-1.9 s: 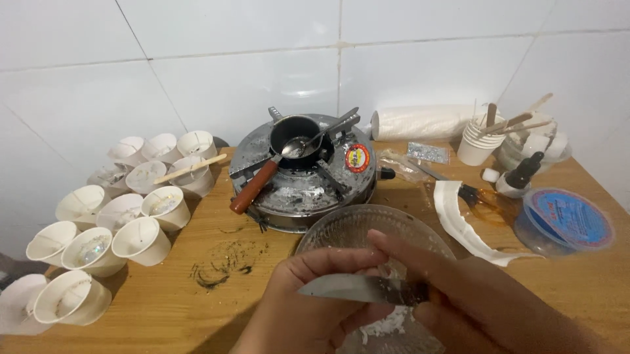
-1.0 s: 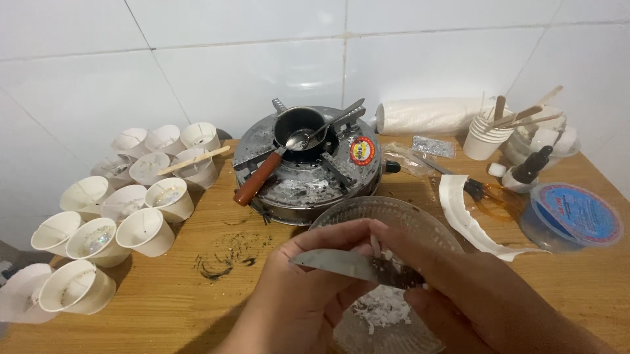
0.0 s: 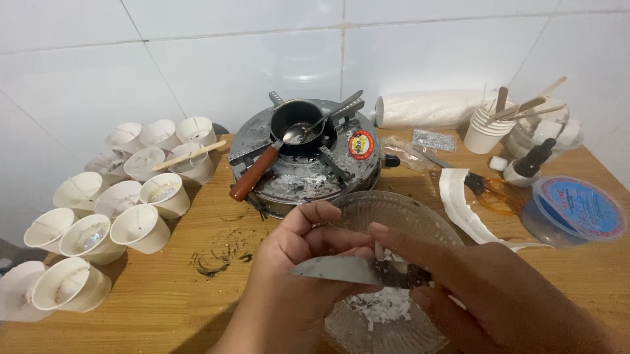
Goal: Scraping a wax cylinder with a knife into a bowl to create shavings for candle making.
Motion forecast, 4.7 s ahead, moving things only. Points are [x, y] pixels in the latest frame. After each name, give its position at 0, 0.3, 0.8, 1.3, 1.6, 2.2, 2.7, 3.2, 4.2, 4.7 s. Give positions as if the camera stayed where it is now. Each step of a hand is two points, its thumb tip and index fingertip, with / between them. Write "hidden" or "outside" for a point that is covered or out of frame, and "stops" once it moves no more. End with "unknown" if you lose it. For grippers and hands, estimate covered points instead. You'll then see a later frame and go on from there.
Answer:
knife with orange handle: [415, 277] [415, 276] [412, 267] [412, 264] [411, 261] [433, 232] [424, 269] [416, 281] stops
left hand: [361, 253]/[335, 217] [374, 271]/[337, 224] [368, 258]/[335, 228] [370, 260]/[335, 235] [368, 255]/[332, 235] [360, 248]/[347, 256] [363, 258]/[361, 265] [378, 266]/[341, 260] [369, 251]/[331, 247] [368, 249]/[330, 247]
right hand: [427, 292]/[379, 226] [426, 293]/[385, 224] [427, 289]/[387, 223] [434, 286]/[386, 232] [423, 281]/[386, 229] [430, 252]/[422, 182] [424, 283]/[387, 219] [422, 295]/[377, 232] [421, 300]/[376, 232] [419, 297]/[373, 236]

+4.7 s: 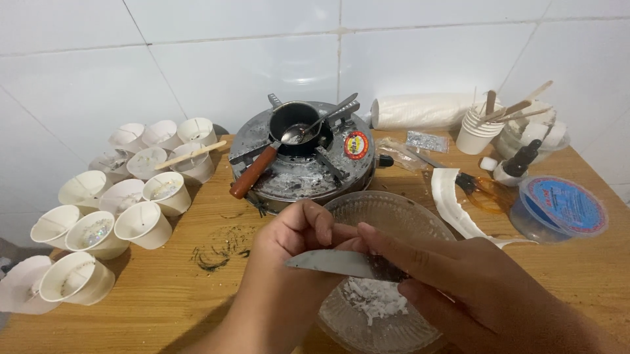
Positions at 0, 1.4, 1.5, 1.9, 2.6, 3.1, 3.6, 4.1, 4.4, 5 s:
knife with orange handle: [404, 272] [407, 272] [407, 272] [409, 269] [417, 251] [420, 242] [428, 231] [455, 193] [456, 195] [428, 218]
white wax cylinder: hidden hidden hidden hidden hidden hidden hidden [291, 249] [294, 237] [312, 207]
left hand: [360, 242]/[324, 240] [368, 251]/[329, 253] [371, 252]/[330, 256] [373, 255]/[321, 259] [363, 250]/[316, 264] [360, 254]/[358, 252] [358, 242]/[369, 227] [331, 208]/[325, 212] [297, 251]/[300, 229] [317, 214]/[329, 195]
right hand: [407, 286]/[364, 228] [409, 280]/[359, 232] [410, 278]/[360, 231] [412, 276]/[365, 221] [418, 264]/[383, 193] [427, 253]/[384, 219] [434, 234]/[388, 189] [447, 202]/[407, 180] [446, 197]/[397, 178] [438, 224]/[396, 190]

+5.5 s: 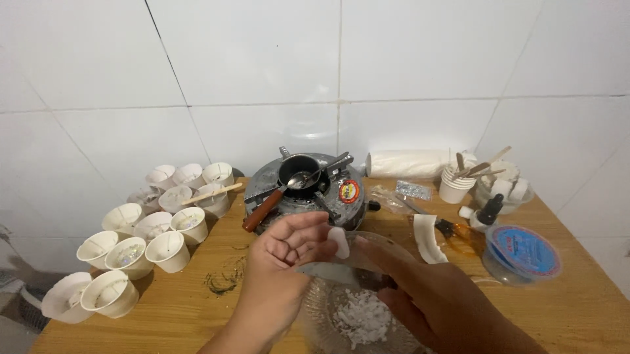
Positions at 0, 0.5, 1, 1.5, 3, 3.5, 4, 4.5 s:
knife with orange handle: [382, 281] [381, 278] [385, 282] [386, 288] [388, 285] [394, 267] [388, 289] [388, 291]
white wax cylinder: [339, 243] [350, 248] [350, 251] [352, 257] [360, 268] [365, 280] [358, 262] [360, 265]
left hand: [335, 260]/[325, 219] [349, 264]/[347, 232] [349, 267]/[351, 228] [357, 276]/[368, 237] [352, 274]/[371, 254] [360, 282]/[368, 275] [358, 267]/[364, 244] [362, 275]/[361, 248]
right hand: [387, 294]/[362, 242] [387, 295]/[363, 241] [390, 293]/[366, 237] [392, 294]/[361, 236] [387, 297]/[365, 234] [391, 281]/[369, 241] [389, 297]/[366, 225] [390, 303]/[368, 226]

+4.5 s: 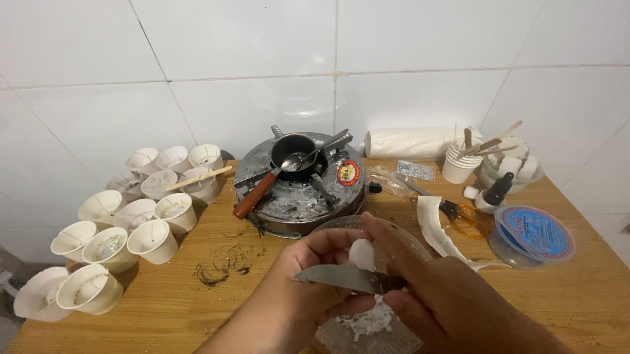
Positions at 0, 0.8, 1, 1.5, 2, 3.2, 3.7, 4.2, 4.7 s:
knife with orange handle: [392, 284] [393, 274] [397, 262] [397, 286] [400, 284] [396, 265] [391, 255] [397, 266] [393, 267]
white wax cylinder: [362, 258] [367, 264] [368, 274] [360, 257] [364, 261] [368, 277] [364, 230] [366, 248] [362, 255]
left hand: [364, 268]/[363, 240] [363, 273]/[376, 252] [365, 274]/[373, 260] [367, 282]/[364, 245] [370, 269]/[378, 252] [364, 274]/[373, 283] [360, 244]/[371, 217] [358, 263]/[373, 237] [356, 268]/[367, 241]
right hand: [393, 296]/[371, 217] [387, 282]/[373, 230] [392, 274]/[372, 232] [394, 296]/[367, 226] [398, 292]/[372, 233] [394, 277]/[374, 238] [395, 264]/[375, 199] [394, 276]/[375, 219] [394, 279]/[369, 222]

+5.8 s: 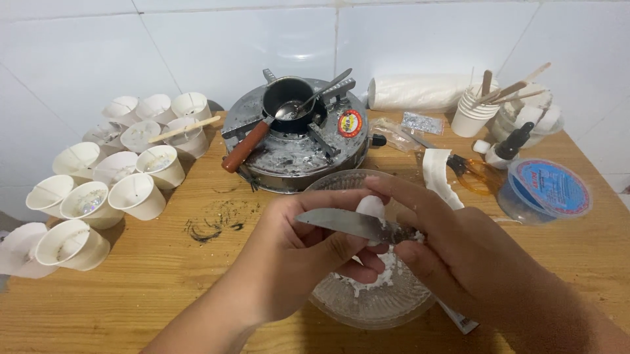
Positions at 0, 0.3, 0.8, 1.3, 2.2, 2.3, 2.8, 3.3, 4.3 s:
knife with orange handle: [407, 234] [407, 231] [406, 214] [400, 217] [404, 226] [404, 229] [403, 233] [402, 231] [401, 224]
white wax cylinder: [371, 214] [373, 218] [371, 225] [330, 183] [364, 197] [364, 198] [365, 206] [367, 207] [363, 199]
left hand: [366, 233]/[384, 204] [367, 235]/[391, 211] [365, 223]/[376, 239] [337, 181]/[344, 177] [363, 221]/[376, 193] [364, 208]/[382, 197] [366, 228]/[377, 198] [362, 221]/[374, 202] [355, 213]/[370, 193]
right hand: [401, 244]/[377, 181] [401, 242]/[381, 185] [404, 226]/[380, 177] [414, 244]/[400, 184] [399, 239]/[374, 169] [399, 243]/[373, 169] [395, 247]/[371, 175] [395, 246]/[374, 180] [395, 236]/[370, 170]

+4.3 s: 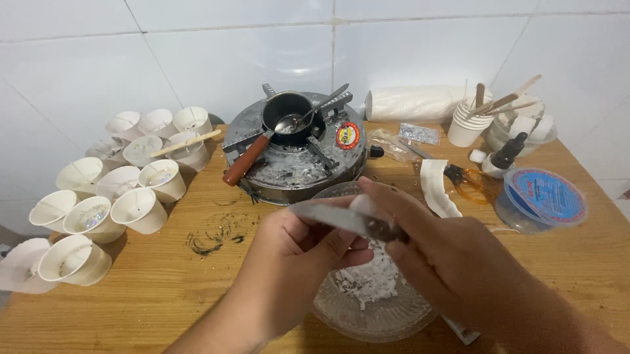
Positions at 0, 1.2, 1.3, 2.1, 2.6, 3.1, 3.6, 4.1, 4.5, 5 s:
knife with orange handle: [399, 234] [399, 235] [399, 234] [400, 246] [401, 241] [404, 224] [397, 248] [402, 241] [402, 235] [397, 235]
white wax cylinder: [361, 210] [365, 214] [365, 214] [360, 214] [364, 215] [368, 228] [360, 215] stops
left hand: [354, 224]/[368, 204] [356, 232]/[370, 212] [355, 231]/[371, 210] [360, 227]/[372, 207] [359, 229]/[373, 211] [360, 239]/[364, 237] [364, 223]/[377, 208] [359, 227]/[373, 213] [359, 232]/[374, 213] [363, 227]/[380, 207]
right hand: [393, 246]/[368, 182] [395, 250]/[371, 188] [395, 250]/[370, 192] [391, 257]/[370, 179] [391, 250]/[371, 186] [401, 237]/[369, 194] [393, 261]/[372, 181] [394, 255]/[370, 188] [396, 249]/[368, 195] [392, 248]/[368, 185]

